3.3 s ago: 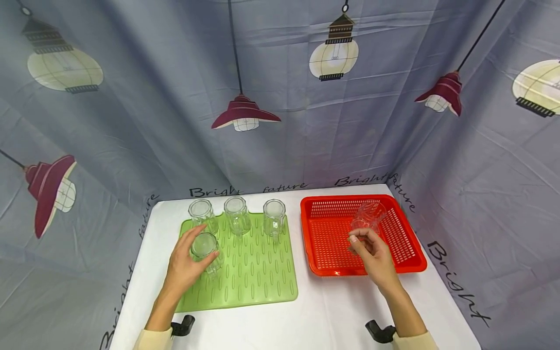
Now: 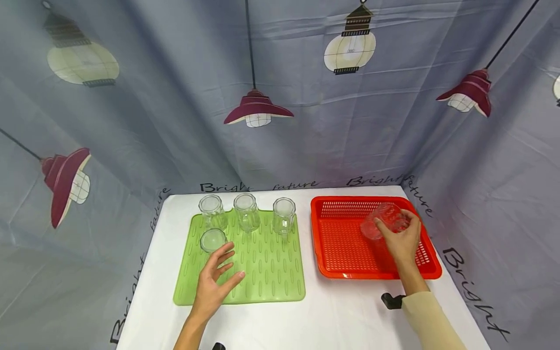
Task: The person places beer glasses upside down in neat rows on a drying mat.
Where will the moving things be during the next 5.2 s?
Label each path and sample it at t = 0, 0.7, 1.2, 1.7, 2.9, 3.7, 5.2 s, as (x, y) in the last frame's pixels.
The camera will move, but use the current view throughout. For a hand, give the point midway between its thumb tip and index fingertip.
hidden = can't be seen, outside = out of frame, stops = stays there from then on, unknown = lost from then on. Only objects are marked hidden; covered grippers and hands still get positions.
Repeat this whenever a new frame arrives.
clear glass beer mug: (382, 221) (359, 229) (331, 237) (304, 245) (292, 247) (276, 258) (265, 248)
left hand: (244, 258) (263, 258) (280, 259) (291, 260) (280, 255) (272, 250) (271, 242)
right hand: (398, 214) (379, 221) (354, 229) (331, 235) (324, 241) (326, 244) (348, 242)

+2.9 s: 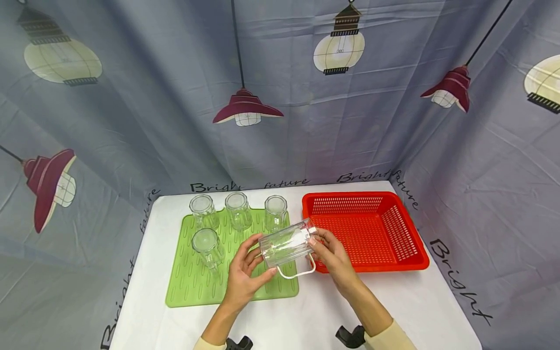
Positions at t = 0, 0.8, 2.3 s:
clear glass beer mug: (285, 244) (270, 255) (258, 246)
left hand: (274, 252) (266, 248) (265, 240)
right hand: (316, 237) (319, 239) (340, 237)

